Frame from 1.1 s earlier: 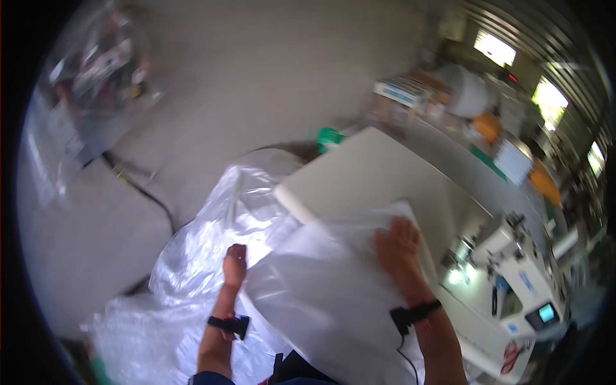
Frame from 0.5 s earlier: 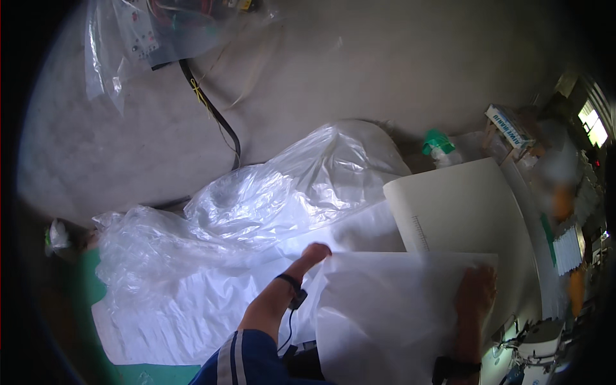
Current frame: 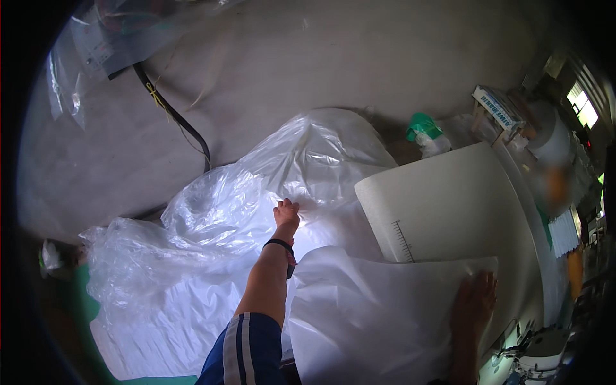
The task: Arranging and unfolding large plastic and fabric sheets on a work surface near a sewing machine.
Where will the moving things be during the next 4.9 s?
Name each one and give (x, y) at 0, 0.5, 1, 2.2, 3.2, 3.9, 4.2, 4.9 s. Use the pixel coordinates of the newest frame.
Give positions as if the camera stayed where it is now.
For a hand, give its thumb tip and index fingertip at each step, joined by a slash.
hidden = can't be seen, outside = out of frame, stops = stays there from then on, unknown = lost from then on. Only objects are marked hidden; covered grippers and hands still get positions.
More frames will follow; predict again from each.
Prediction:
white fabric sheet: (385, 321) (386, 317) (378, 311) outside outside outside (420, 369) outside
clear plastic sheet: (250, 202) (249, 198) (199, 274) hidden outside (384, 356) outside hidden
left hand: (297, 210)/(297, 208) (290, 182)/(292, 181) (430, 69)/(431, 73) outside (446, 271)/(443, 244) (396, 219)/(395, 209) (450, 252)/(450, 226) outside/(470, 372)
right hand: (468, 284)/(488, 275) (466, 283)/(487, 273) (461, 276)/(482, 266) outside outside outside outside/(451, 377) outside

